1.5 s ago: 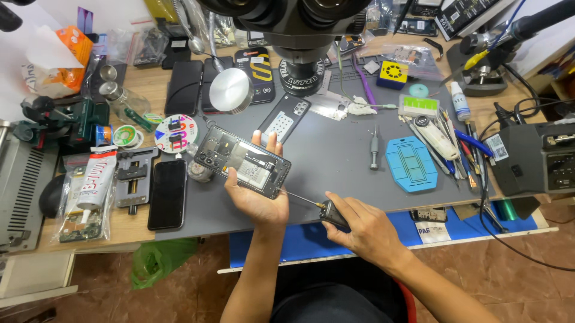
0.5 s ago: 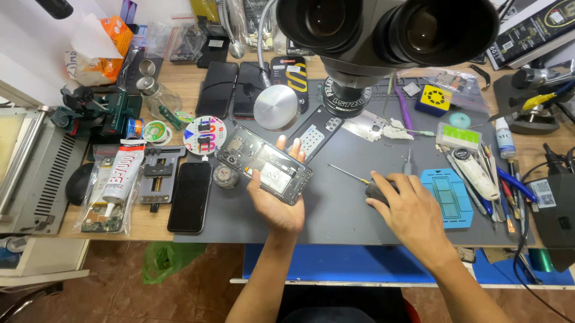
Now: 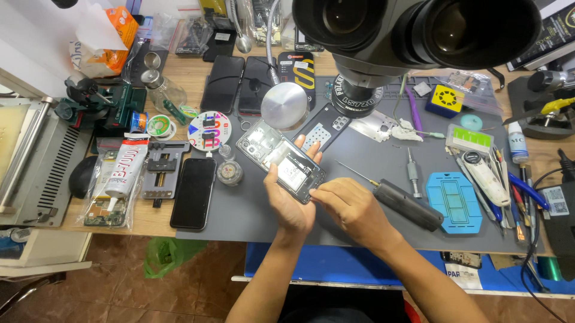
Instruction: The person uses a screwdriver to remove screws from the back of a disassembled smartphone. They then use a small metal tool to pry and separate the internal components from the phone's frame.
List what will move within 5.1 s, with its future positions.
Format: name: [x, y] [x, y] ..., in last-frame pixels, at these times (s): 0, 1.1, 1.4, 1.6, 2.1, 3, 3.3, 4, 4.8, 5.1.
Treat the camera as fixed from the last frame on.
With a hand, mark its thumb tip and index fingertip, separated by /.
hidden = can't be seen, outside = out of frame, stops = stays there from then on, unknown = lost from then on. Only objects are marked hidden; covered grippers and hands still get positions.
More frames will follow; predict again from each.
opened smartphone with exposed internals: [281, 161] [276, 158] [278, 162] [277, 162] [277, 166] [268, 166] stops
left hand: [273, 166]/[284, 141] [270, 159]/[292, 137] [272, 163]/[293, 141] [271, 164]/[293, 142] [273, 166]/[292, 145] [266, 170]/[278, 149] [266, 170]/[279, 149] [267, 172]/[280, 150] [267, 172]/[276, 149] [268, 171]/[276, 148]
right hand: [317, 195]/[312, 194] [357, 195]/[381, 200] [355, 185]/[362, 164] [341, 169]/[343, 169] [332, 176]/[335, 176] [330, 180]/[332, 181] [327, 181]/[326, 182] [327, 184]/[326, 184] [327, 193]/[326, 191] [326, 193]/[324, 192]

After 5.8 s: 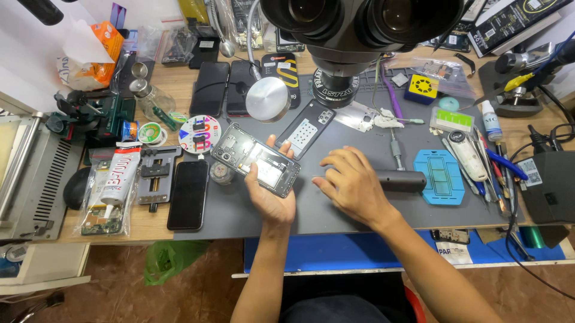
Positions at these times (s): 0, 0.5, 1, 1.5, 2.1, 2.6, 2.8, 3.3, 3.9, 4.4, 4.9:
opened smartphone with exposed internals: [256, 160] [260, 147] [262, 148] [262, 149] [267, 145] [267, 147] [264, 147] [262, 146] [265, 148] stops
black electric rotary tool with thin metal rod: [394, 181] [391, 201] [376, 201] [371, 201] [367, 207] [358, 216] [355, 220] [360, 217] [356, 217] [355, 219] [352, 220]
left hand: [256, 166]/[261, 144] [246, 150]/[258, 126] [246, 151]/[256, 127] [248, 150]/[271, 127] [254, 147]/[281, 125] [252, 151]/[276, 125] [247, 153]/[274, 127] [244, 152]/[276, 125] [249, 154]/[271, 126] stops
right hand: [315, 177]/[333, 185] [361, 208]/[371, 184] [364, 211]/[369, 192] [359, 206]/[357, 186] [354, 213]/[355, 195] [345, 224]/[348, 206] [342, 228]/[345, 208] [347, 224]/[349, 202] [344, 224]/[348, 203] [342, 227]/[345, 208] [340, 228]/[344, 208]

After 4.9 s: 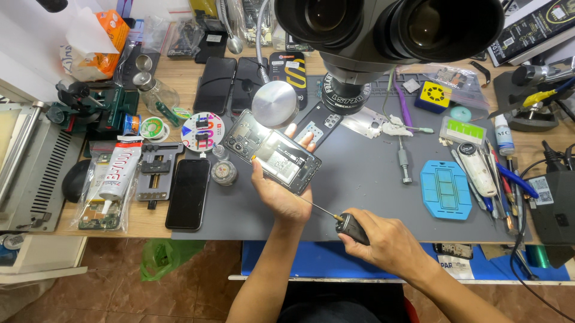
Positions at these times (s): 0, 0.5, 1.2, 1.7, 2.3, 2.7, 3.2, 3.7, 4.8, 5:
opened smartphone with exposed internals: [273, 153] [273, 154] [254, 164] [241, 177] [237, 183] [238, 180] [245, 180] [256, 177] [322, 190] [320, 193]
black electric rotary tool with thin metal rod: [356, 231] [367, 220] [445, 189] [475, 196] stops
left hand: [254, 159]/[279, 129] [254, 159]/[281, 131] [261, 168]/[259, 142] [247, 182]/[244, 154] [248, 189]/[247, 161] [250, 188]/[248, 160] [255, 187]/[251, 159] [267, 188]/[266, 155] [334, 275]/[344, 245] [327, 234]/[335, 209]
right hand: [343, 238]/[347, 217] [353, 225]/[361, 202] [423, 187]/[445, 173] [288, 216]/[300, 173] [327, 276]/[327, 213] [305, 281]/[297, 236] [317, 288]/[304, 245] [326, 257]/[318, 220] [343, 213]/[342, 168] [342, 215]/[343, 171]

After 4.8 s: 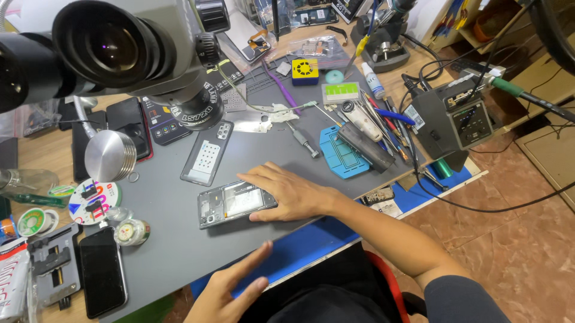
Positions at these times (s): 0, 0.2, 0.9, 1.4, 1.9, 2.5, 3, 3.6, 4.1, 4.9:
black electric rotary tool with thin metal rod: [365, 146] [365, 146] [351, 135] [332, 115] stops
small grey precision screwdriver: [302, 140] [302, 140] [302, 140] [301, 138] [279, 166] [274, 175] [269, 176] [262, 178] [265, 178] [270, 174]
left hand: [266, 281]/[270, 246] [235, 250]/[237, 221] [193, 223]/[195, 209] [250, 214]/[235, 195] [266, 206]/[249, 180] [266, 206]/[252, 183] [266, 206]/[254, 183] [265, 204]/[254, 187] [256, 190]/[253, 189] [257, 195]/[251, 191]
right hand: [253, 218]/[238, 176] [256, 220]/[239, 179] [337, 136]/[351, 115] [299, 145]/[302, 134] [281, 170]/[276, 164] [268, 182]/[271, 174] [261, 185]/[271, 184] [264, 182]/[271, 173] [265, 183]/[273, 176] [267, 183]/[277, 175]

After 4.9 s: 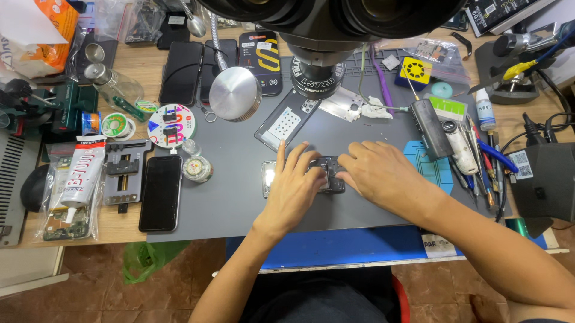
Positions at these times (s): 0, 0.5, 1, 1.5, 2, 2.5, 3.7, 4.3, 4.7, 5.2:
small grey precision screwdriver: [349, 166] [352, 164] [359, 161] [359, 160] [360, 160] [360, 160] [359, 161] hidden hidden hidden
left hand: [324, 180]/[320, 174] [333, 192]/[328, 195] [347, 227]/[346, 230] [358, 249]/[350, 246] [332, 188]/[329, 180] [331, 186]/[328, 177] [330, 186]/[329, 176] [332, 178]/[330, 171] [337, 176]/[334, 168] [337, 173]/[331, 167]
right hand: [342, 173]/[355, 169] [350, 168]/[360, 160] [350, 161]/[370, 164] [350, 161]/[372, 165] [348, 159]/[365, 159] [349, 162]/[364, 160] [349, 163]/[365, 161] [339, 179]/[332, 143] [345, 172]/[345, 156] [343, 167]/[353, 146]

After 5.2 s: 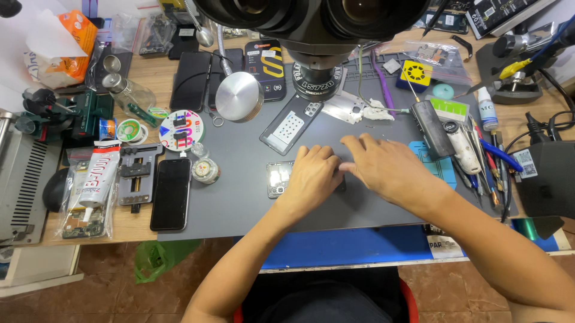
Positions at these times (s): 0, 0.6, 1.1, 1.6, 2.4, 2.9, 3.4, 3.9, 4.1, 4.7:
small grey precision screwdriver: hidden [386, 157] [375, 177] [373, 174] [366, 176] [364, 172] [363, 168] [361, 163] [361, 165] hidden
left hand: [340, 174]/[334, 169] [337, 171]/[340, 167] [317, 161]/[322, 156] [326, 165]/[328, 161] [320, 168]/[322, 165] [319, 169]/[320, 167] [324, 178]/[326, 176] [325, 178]/[326, 175] [325, 178]/[327, 175] [343, 179]/[336, 175]
right hand: [344, 167]/[353, 147] [377, 160]/[381, 152] [370, 174]/[371, 173] [366, 173]/[368, 172] [352, 176]/[357, 173] [336, 173]/[352, 172] [339, 170]/[348, 165] [350, 166]/[359, 164] [350, 168]/[358, 166] [350, 172]/[359, 172]

